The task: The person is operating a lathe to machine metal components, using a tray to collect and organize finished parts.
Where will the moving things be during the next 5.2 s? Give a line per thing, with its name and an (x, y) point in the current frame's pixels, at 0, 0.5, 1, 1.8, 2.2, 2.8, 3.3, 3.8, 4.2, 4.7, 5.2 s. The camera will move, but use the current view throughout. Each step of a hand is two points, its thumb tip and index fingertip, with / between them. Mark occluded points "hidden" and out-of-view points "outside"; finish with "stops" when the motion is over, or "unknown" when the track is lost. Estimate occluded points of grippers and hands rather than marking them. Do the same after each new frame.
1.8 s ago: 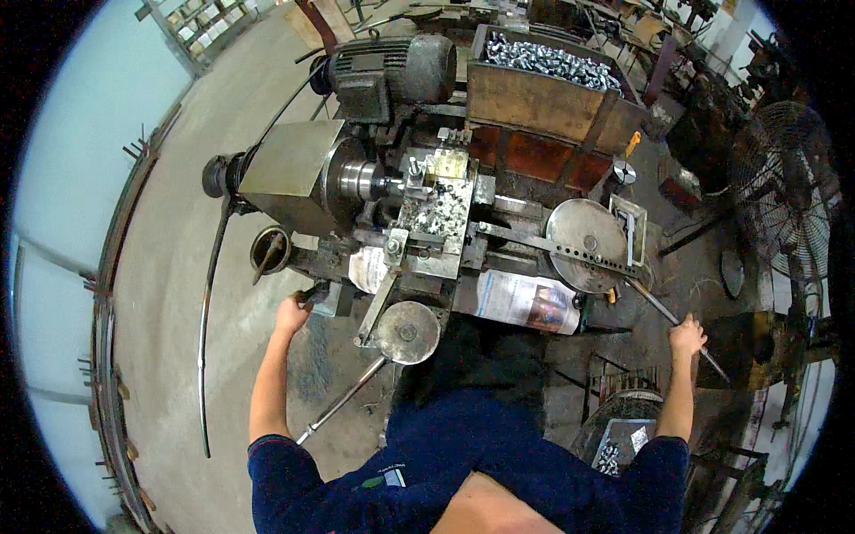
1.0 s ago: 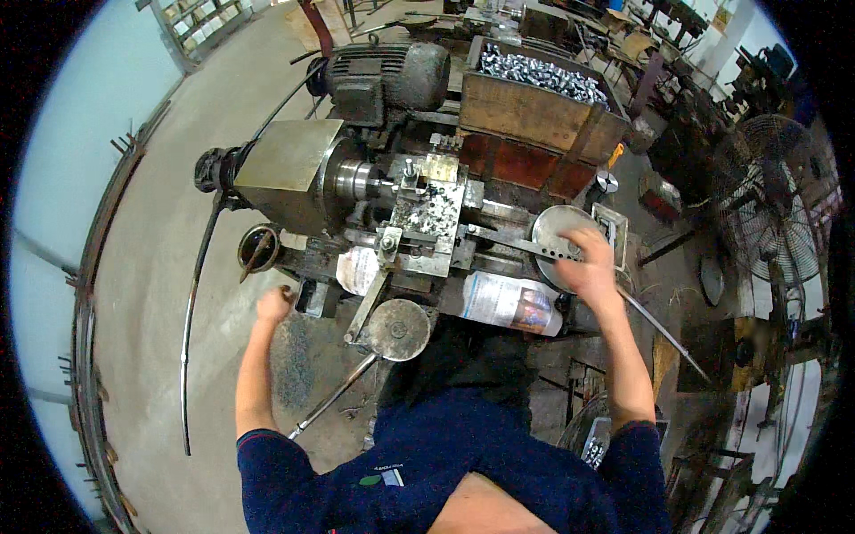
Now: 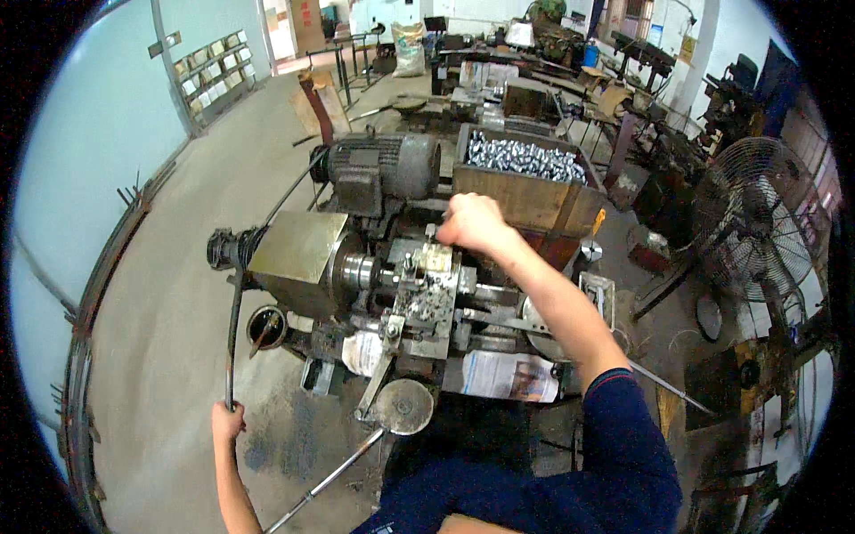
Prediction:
long curved clamp lever: (231, 350) (235, 339) (238, 334) (238, 334) (238, 334) (238, 334) (238, 334) (242, 371) (201, 369) (211, 363) (211, 363)
small shiny metal part: hidden hidden hidden (611, 511) (605, 405) (450, 357) (392, 272) (395, 267) (389, 267) (394, 272) (394, 272)
left hand: (241, 405)/(237, 410) (242, 401)/(241, 400) (243, 388)/(248, 378) (234, 384)/(241, 379) (347, 357)/(345, 336) (450, 359)/(448, 368) (268, 350)/(267, 336) (247, 409)/(238, 412) (194, 395)/(192, 392) (318, 384)/(308, 376) (307, 383)/(303, 376)
right hand: (450, 229)/(460, 221) (523, 248)/(518, 222) (661, 469)/(663, 466) (613, 510)/(612, 514) (619, 432)/(605, 420) (462, 398)/(456, 375) (401, 297)/(404, 285) (389, 280)/(398, 271) (389, 274)/(391, 268) (521, 303)/(514, 286) (658, 394)/(667, 379)

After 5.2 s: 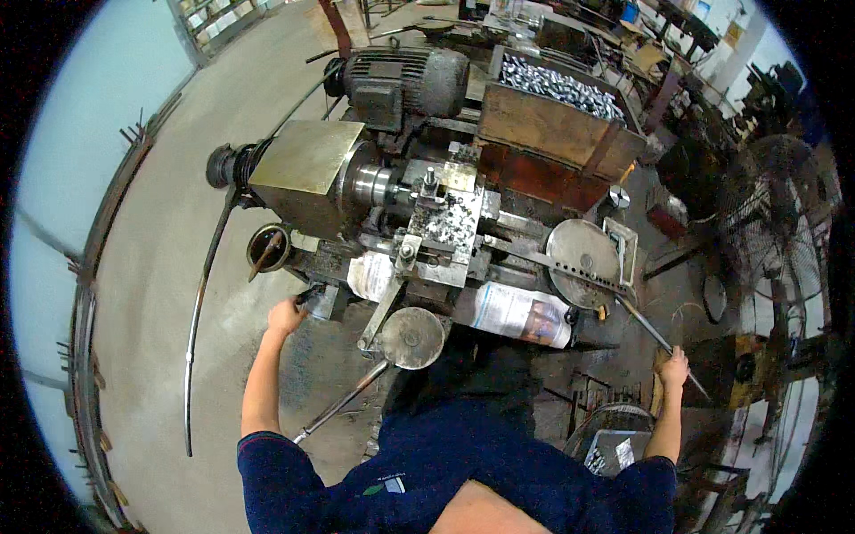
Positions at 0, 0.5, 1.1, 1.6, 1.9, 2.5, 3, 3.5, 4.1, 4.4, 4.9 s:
long curved clamp lever: (200, 294) (200, 294) (200, 294) (200, 294) (200, 294) (200, 294) (229, 286) (223, 278) (239, 267) (266, 294) (266, 294)
long steel feed lever on disc: (660, 339) (600, 373) (639, 360) (669, 352) stops
small shiny metal part: (402, 192) (402, 192) (402, 192) (402, 192) (402, 192) (402, 192) (390, 189) (480, 118) hidden hidden hidden
left hand: (304, 312)/(300, 305) (377, 388)/(362, 381) (375, 393)/(367, 385) (310, 294)/(300, 290) (321, 293)/(311, 303) (287, 303)/(283, 293) (226, 332)/(218, 342) (236, 331)/(236, 333) (235, 322)/(237, 321) (230, 329)/(234, 323) (225, 319)/(230, 312)
right hand: (661, 359)/(671, 345) (590, 423)/(597, 419) (643, 385)/(654, 384) (633, 365)/(658, 341) (602, 378)/(611, 360) (463, 241)/(454, 214) (398, 214)/(396, 203) (485, 137)/(493, 126) (626, 296)/(631, 276) (642, 432)/(645, 428) (597, 473)/(597, 478)

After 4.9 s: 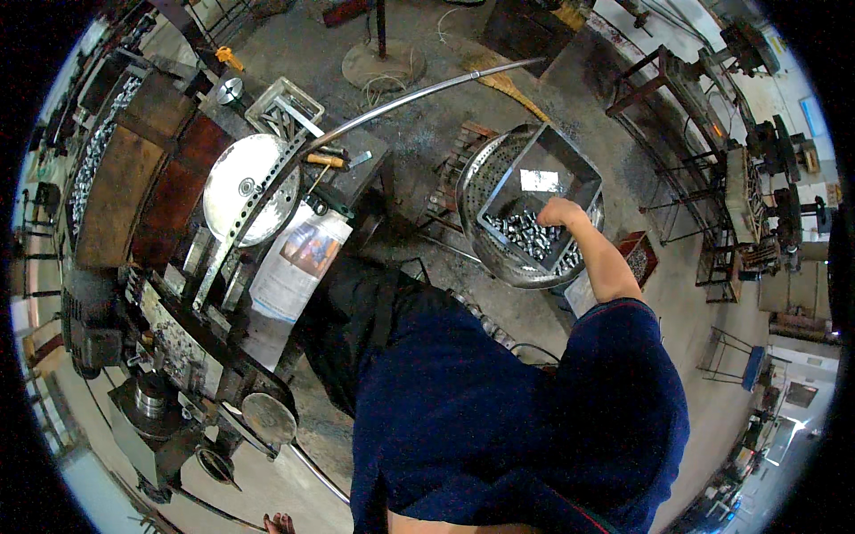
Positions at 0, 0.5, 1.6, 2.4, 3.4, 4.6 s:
long curved clamp lever: (220, 513) (220, 513) (220, 513) (266, 521) (252, 532) (252, 532)
long steel feed lever on disc: (434, 88) (434, 88) (434, 88) (434, 88) (434, 88) (406, 196)
small shiny metal part: (542, 222) (534, 185) (216, 398) (157, 367) stops
left hand: (269, 525)/(267, 516) (274, 526)/(268, 528) (224, 420)/(225, 414) (290, 519)/(292, 527) (283, 434)/(275, 435) (329, 443)/(324, 447)
right hand: (543, 220)/(552, 219) (535, 175)/(533, 181) (242, 407)/(224, 410) (166, 380)/(161, 366) (244, 230)/(227, 224) (468, 225)/(471, 222)

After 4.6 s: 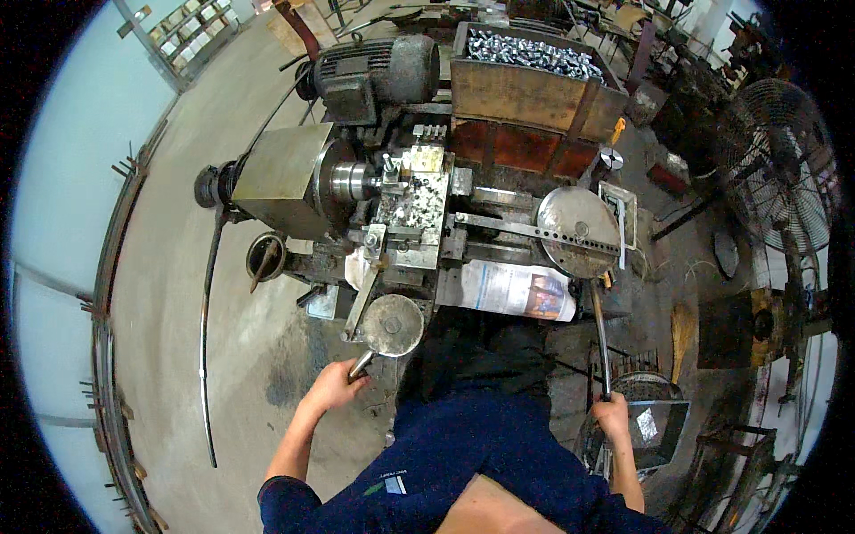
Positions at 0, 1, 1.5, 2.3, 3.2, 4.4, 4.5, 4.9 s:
long curved clamp lever: (206, 304) (206, 304) (206, 304) (224, 313) (225, 287) (241, 304) stops
long steel feed lever on disc: (603, 347) (684, 312) stops
left hand: (368, 380)/(358, 376) (323, 292)/(312, 302) (303, 299)/(295, 297) (238, 339)/(235, 346) (240, 318)/(242, 321) (231, 306)/(232, 304) (222, 319)/(225, 317) (225, 317)/(228, 314)
right hand: (598, 402)/(600, 402) (634, 347)/(645, 332) (525, 237)/(521, 207) (376, 202)/(380, 188) (644, 268)/(649, 247) (610, 438)/(610, 437) (616, 429)/(615, 430) (615, 439)/(620, 439)

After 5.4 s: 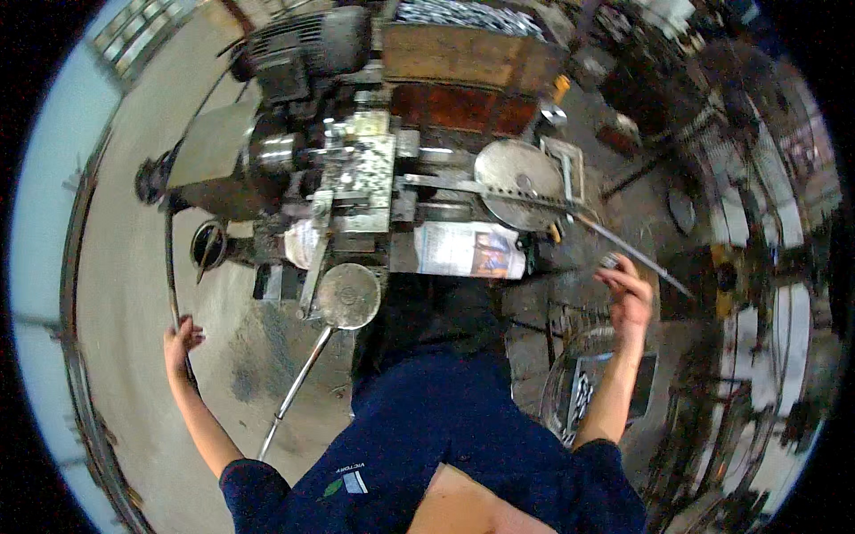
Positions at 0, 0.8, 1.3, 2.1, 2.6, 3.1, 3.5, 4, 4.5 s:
long curved clamp lever: (175, 307) (167, 328) (139, 325) (152, 314) stops
long steel feed lever on disc: (635, 254) (635, 254) (637, 255) (642, 258) (612, 271) (564, 295) (606, 279) (633, 250) (634, 251)
small shiny metal part: (608, 263) (313, 151) stops
left hand: (188, 318)/(190, 318) (200, 344)/(196, 345) (152, 354)/(151, 353) (253, 291)/(250, 285) (257, 336)/(256, 332) (260, 339)/(257, 332) (253, 297)/(248, 289) (275, 288)/(266, 295) (212, 280)/(207, 271)
right hand: (616, 276)/(605, 268) (320, 177)/(319, 161) (304, 165)/(311, 156) (591, 239)/(588, 221) (614, 292)/(627, 286) (565, 350)/(570, 348) (616, 305)/(628, 302) (604, 263)/(614, 243) (357, 192)/(346, 172)

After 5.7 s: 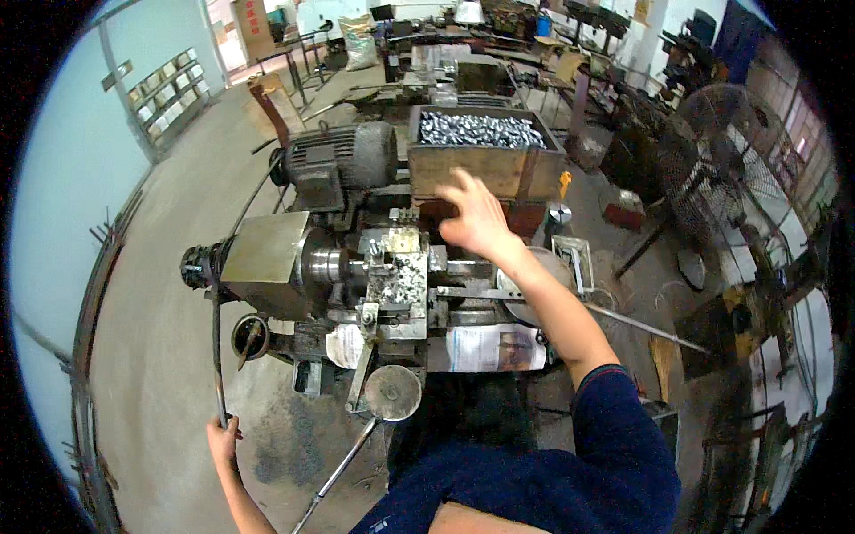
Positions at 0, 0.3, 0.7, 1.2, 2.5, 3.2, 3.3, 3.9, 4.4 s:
long curved clamp lever: (216, 367) (242, 380) (242, 380) (242, 380) (242, 380) (225, 405) (222, 405) (201, 402) (201, 402)
small shiny metal part: hidden hidden hidden (629, 445) (374, 321) (352, 261) stops
left hand: (234, 418)/(232, 421) (218, 411)/(223, 415) (233, 415)/(236, 413) (221, 406)/(217, 406) (369, 334)/(362, 329) (239, 428)/(231, 431) (229, 430)/(223, 432) (256, 397)/(246, 391) (291, 386)/(287, 379)
right hand: (451, 223)/(442, 190) (624, 345)/(625, 332) (617, 460)/(624, 461) (630, 441)/(633, 447) (398, 354)/(382, 336) (350, 277)/(355, 272) (353, 277)/(358, 268) (429, 275)/(422, 258) (627, 326)/(629, 308)

